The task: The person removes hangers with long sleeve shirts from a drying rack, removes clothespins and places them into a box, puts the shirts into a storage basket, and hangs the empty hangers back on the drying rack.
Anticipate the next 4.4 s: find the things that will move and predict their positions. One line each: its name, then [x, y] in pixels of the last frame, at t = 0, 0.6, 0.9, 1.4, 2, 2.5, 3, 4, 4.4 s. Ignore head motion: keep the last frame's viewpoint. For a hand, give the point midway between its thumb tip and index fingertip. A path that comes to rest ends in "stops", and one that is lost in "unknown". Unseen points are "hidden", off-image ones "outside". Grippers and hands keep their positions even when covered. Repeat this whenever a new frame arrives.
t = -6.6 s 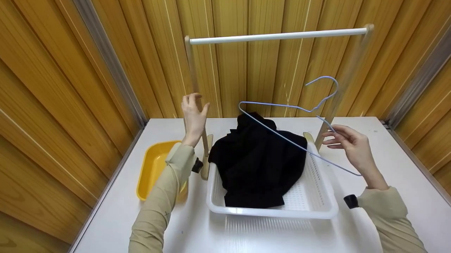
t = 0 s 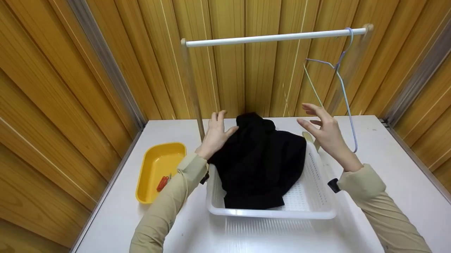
black long sleeve shirt: [259, 163] [259, 163] [259, 163] [258, 163] [257, 163] [256, 163] [257, 162] [258, 151] [259, 148]

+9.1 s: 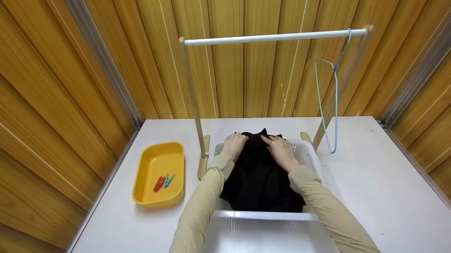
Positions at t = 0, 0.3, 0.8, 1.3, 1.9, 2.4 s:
left hand: [249, 143] [247, 143] [245, 142] [245, 141] [251, 128] [256, 125]
right hand: [267, 143] [270, 143] [270, 143] [272, 141] [276, 128] [277, 123]

